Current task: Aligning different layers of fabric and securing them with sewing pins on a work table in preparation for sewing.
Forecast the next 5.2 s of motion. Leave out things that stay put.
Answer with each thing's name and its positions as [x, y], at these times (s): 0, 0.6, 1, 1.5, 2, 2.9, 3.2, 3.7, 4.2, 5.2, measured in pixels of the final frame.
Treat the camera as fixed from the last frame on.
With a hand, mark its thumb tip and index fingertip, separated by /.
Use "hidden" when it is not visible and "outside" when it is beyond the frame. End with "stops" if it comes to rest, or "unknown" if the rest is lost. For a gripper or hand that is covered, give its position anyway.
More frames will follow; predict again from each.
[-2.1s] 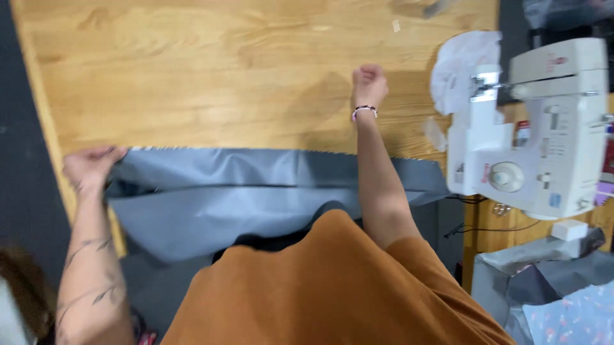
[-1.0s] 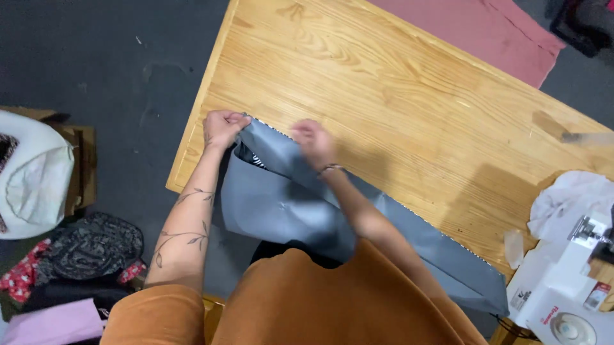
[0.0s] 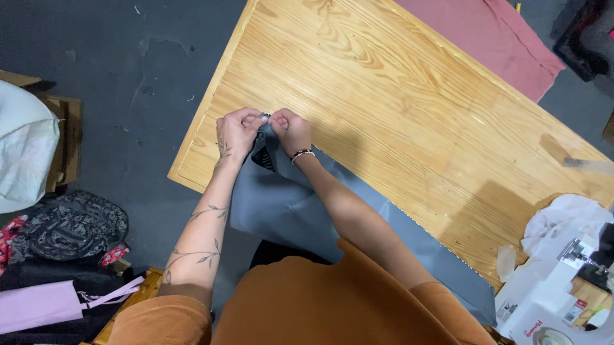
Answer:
gray fabric with zebra-print layer: [345, 201] [352, 207] [355, 213] [354, 226] [351, 243] outside outside outside outside outside
left hand: [260, 120]/[260, 115] [262, 113]/[260, 110] [247, 110]/[254, 109] [239, 143]/[241, 135] [241, 153]/[239, 148] outside outside [169, 344]/[152, 326] outside [138, 310]/[148, 310]
right hand: [269, 124]/[271, 121] [268, 123]/[275, 113] [291, 115]/[290, 112] [275, 144]/[274, 140] [307, 162]/[306, 158] outside outside unknown

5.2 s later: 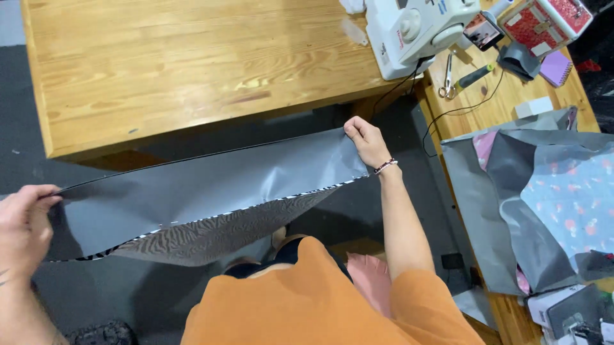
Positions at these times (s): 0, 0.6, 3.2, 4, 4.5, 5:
gray fabric with zebra-print layer: [211, 196] [237, 76] [217, 69] [202, 71] [194, 75] [207, 69]
left hand: [49, 197]/[59, 192] [116, 51]/[122, 52] unknown
right hand: [347, 126]/[347, 134] [379, 29]/[380, 38] [378, 3]/[377, 7] [360, 19]/[361, 23] [333, 31]/[336, 37] [331, 27]/[333, 32]

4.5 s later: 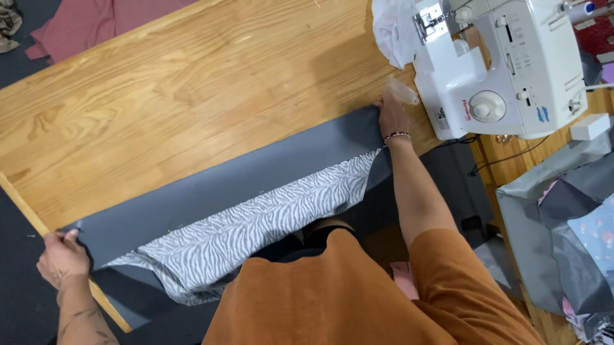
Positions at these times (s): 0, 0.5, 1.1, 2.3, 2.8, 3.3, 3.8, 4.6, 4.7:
gray fabric with zebra-print layer: [235, 196] [241, 193] [230, 196] [224, 209] [251, 191] stops
left hand: [67, 226]/[66, 238] [67, 233]/[43, 240] [375, 130]/[375, 106] [345, 137]/[344, 126] [130, 213]/[86, 224] [128, 216]/[74, 230] [126, 222]/[69, 228] [125, 217]/[75, 223] [119, 218]/[70, 220]
right hand: [378, 100]/[381, 104] [376, 99]/[378, 102] [368, 100]/[376, 100] [370, 108]/[370, 107] [335, 118]/[368, 107] [335, 116]/[377, 103] [328, 95]/[342, 70] [291, 22]/[297, 26] [256, 58]/[251, 45]

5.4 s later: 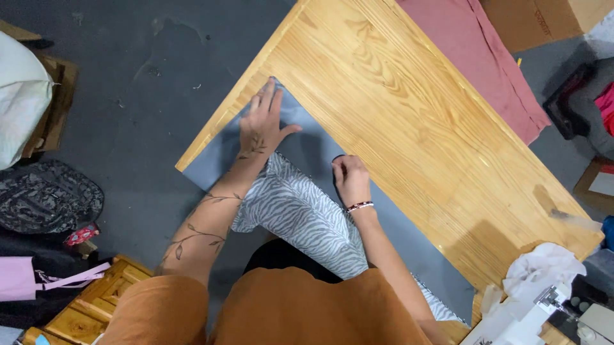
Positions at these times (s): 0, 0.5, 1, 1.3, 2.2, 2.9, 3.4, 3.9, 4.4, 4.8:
gray fabric with zebra-print layer: [321, 192] [316, 190] [316, 190] [316, 192] [312, 199] [336, 216] stops
clear plastic pin container: [576, 220] [576, 220] [576, 220] [576, 220] [576, 220] [576, 220] [529, 213] [479, 206] [432, 190] [457, 194]
left hand: [303, 127]/[279, 92] [279, 100]/[270, 81] [272, 90]/[259, 78] [274, 91]/[265, 87] [272, 91]/[271, 90] [379, 146]/[383, 134] [415, 243]/[420, 237] [470, 217]/[512, 213] [432, 193]/[451, 196] [451, 199]/[474, 195]
right hand: [332, 165]/[334, 165] [285, 99]/[285, 98] [284, 104]/[286, 101] [283, 102]/[284, 99] [280, 96]/[289, 93] [438, 186]/[440, 185] [573, 221]/outside [472, 204]/[480, 197] [437, 193]/[436, 185] [471, 203]/[480, 198]

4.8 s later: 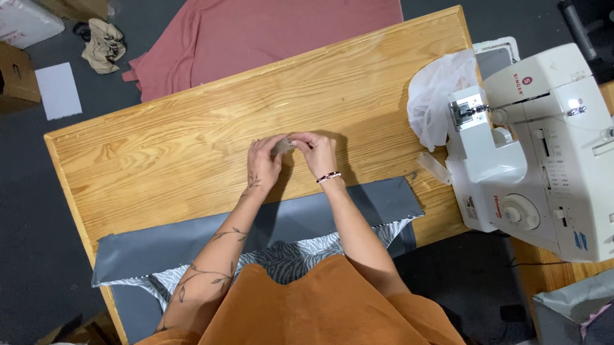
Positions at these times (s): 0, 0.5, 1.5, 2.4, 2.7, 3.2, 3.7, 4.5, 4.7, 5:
clear plastic pin container: [283, 146] [299, 94] [320, 75] stops
left hand: [284, 154]/[287, 135] [309, 104]/[305, 84] [291, 170]/[284, 153] [165, 234]/[116, 238] [170, 236]/[114, 237] [170, 234]/[114, 237] [169, 234]/[123, 232] [168, 245]/[169, 234] [170, 248]/[170, 234] [174, 250]/[172, 234]
right hand: [293, 142]/[289, 133] [338, 103]/[339, 96] [350, 115]/[352, 115] [199, 229]/[197, 227] [185, 228]/[183, 225] [195, 226]/[192, 225] [197, 225]/[195, 223] [194, 220]/[195, 221] stops

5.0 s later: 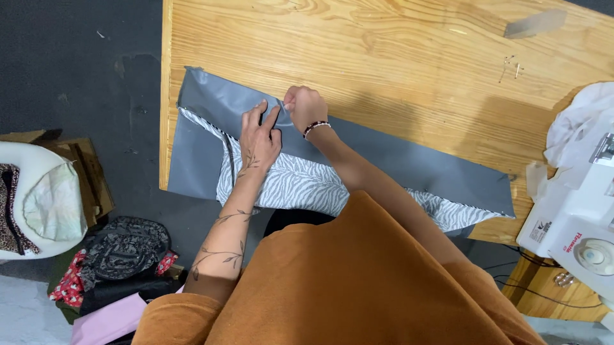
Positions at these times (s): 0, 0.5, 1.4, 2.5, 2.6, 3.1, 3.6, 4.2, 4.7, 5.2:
gray fabric with zebra-print layer: [331, 168] [331, 168] [331, 168] [337, 163] [339, 164] [347, 163] [356, 164] [372, 162] stops
left hand: [270, 126]/[277, 107] [279, 120]/[280, 107] [381, 165]/[380, 147] [350, 126]/[353, 115] [352, 125]/[354, 118] [361, 120]/[366, 122] [364, 127]/[371, 131] [379, 131]/[392, 128] [435, 181]/[440, 164] [452, 189]/[446, 166]
right hand: [286, 106]/[286, 107] [304, 112]/[310, 103] [484, 85]/[482, 96] [375, 132]/[376, 131] [375, 132]/[377, 131] [376, 130]/[378, 131] [377, 134]/[388, 130] [524, 72]/[526, 78] [514, 77]/[510, 84] [455, 156]/[456, 153]

